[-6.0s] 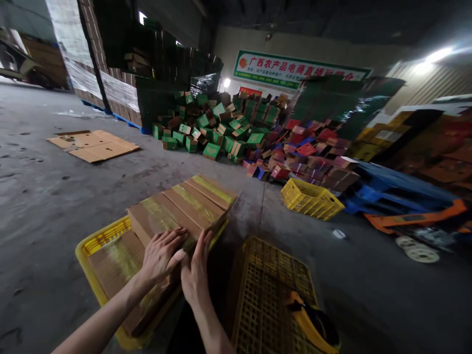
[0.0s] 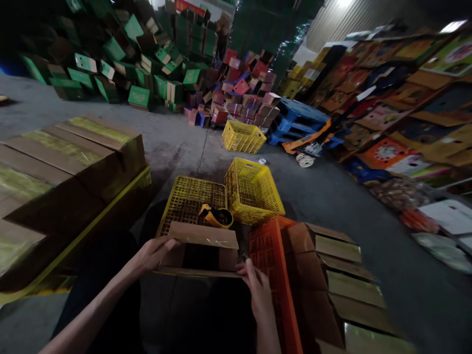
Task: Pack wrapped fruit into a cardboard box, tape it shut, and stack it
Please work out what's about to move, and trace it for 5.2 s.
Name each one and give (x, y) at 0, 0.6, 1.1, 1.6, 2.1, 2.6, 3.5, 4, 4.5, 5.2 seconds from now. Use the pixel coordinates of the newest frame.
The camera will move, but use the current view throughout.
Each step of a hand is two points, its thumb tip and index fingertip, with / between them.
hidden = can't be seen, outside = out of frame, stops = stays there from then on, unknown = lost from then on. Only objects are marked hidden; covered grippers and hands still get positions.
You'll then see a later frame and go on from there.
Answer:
cardboard box of wrapped fruit: (201, 253) (198, 261) (192, 255) (198, 256) (199, 254) (198, 255) (197, 259) stops
left hand: (175, 240)/(179, 248) (188, 264)/(191, 257) (165, 245)/(167, 241) (192, 260)/(187, 225) (182, 268)/(181, 219) (179, 272)/(179, 219) (185, 260)/(183, 229) (182, 259)/(187, 237) (180, 257)/(181, 234) (180, 254)/(182, 240)
right hand: (249, 260)/(239, 272) (223, 275)/(212, 272) (217, 267)/(219, 251) (220, 270)/(236, 243) (213, 272)/(221, 232) (209, 239)/(212, 216) (208, 231)/(208, 229) (210, 232)/(210, 232) (193, 255)/(191, 252) (212, 261)/(206, 246)

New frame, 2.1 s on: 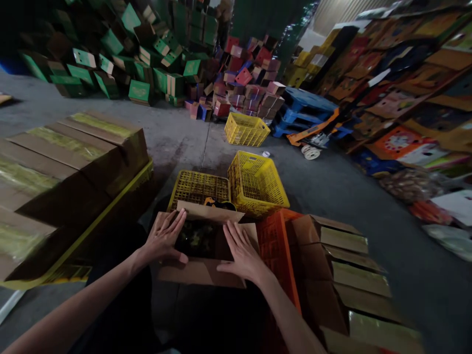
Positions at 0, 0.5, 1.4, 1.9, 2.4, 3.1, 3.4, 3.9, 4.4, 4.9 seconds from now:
left hand: (188, 258)/(185, 212) (185, 263)/(183, 211) (191, 251)/(187, 222) (188, 250)/(191, 229) (186, 248)/(186, 226) (185, 245)/(187, 232) (183, 245)/(186, 224) (176, 242)/(180, 219) (175, 244)/(179, 222) (180, 244)/(181, 223)
right hand: (218, 262)/(225, 224) (214, 231)/(216, 208) (212, 224)/(212, 221) (214, 225)/(215, 224) (198, 247)/(196, 243) (217, 252)/(211, 238) (201, 247)/(198, 234) (214, 252)/(207, 234) (194, 246)/(186, 237) (207, 245)/(211, 231)

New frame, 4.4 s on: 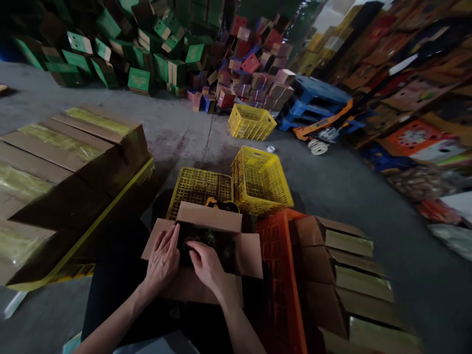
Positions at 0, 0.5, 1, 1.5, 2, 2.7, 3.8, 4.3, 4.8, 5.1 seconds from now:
bunch of wrapped green fruit: hidden hidden hidden (216, 248) (190, 233) (190, 241) (183, 229) (180, 230) (190, 240) (196, 245)
left hand: (176, 248)/(179, 226) (181, 248)/(182, 228) (182, 247)/(183, 226) (193, 252)/(197, 235) (193, 238)/(196, 226) (190, 234)/(196, 231) (174, 216)/(185, 219) (167, 214)/(183, 216) unknown
right hand: (195, 251)/(187, 241) (209, 249)/(213, 233) (225, 250)/(225, 237) (223, 249)/(222, 231) (216, 250)/(215, 233) (220, 241)/(217, 233) (221, 254)/(221, 248) (218, 249)/(214, 240) (208, 262)/(196, 253) (215, 248)/(212, 236)

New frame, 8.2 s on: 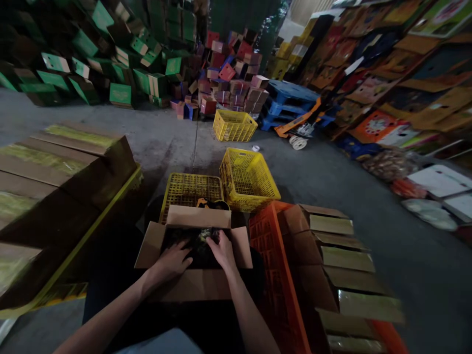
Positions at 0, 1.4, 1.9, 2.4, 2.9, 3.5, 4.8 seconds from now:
left hand: (190, 257)/(194, 247) (197, 232)/(202, 235) (194, 231)/(196, 231) (195, 228)/(201, 224) (206, 239)/(199, 217) (197, 228)/(205, 234) (205, 236)/(203, 232)
right hand: (208, 238)/(211, 233) (225, 237)/(222, 237) (217, 239)/(214, 238) (221, 239)/(214, 238) (223, 232)/(224, 226) (225, 233)/(225, 233) (220, 236)/(218, 230)

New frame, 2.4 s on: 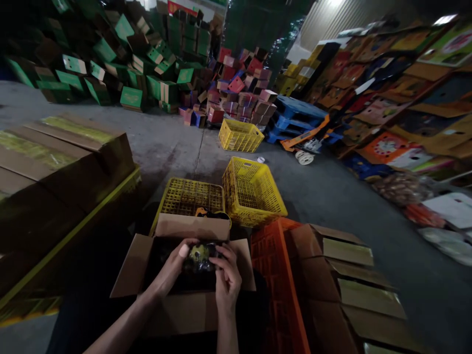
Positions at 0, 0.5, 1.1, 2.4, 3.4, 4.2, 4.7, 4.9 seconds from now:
left hand: (189, 243)/(196, 239) (200, 259)/(195, 230) (191, 244)/(199, 251) (199, 255)/(198, 249) (202, 258)/(201, 240) (162, 262)/(173, 253) (151, 251)/(167, 228) (151, 251)/(167, 229)
right hand: (218, 261)/(210, 259) (222, 251)/(222, 244) (223, 253)/(223, 252) (217, 256)/(216, 248) (215, 255)/(209, 242) (206, 269)/(199, 251) (199, 262)/(183, 258) (195, 266)/(183, 264)

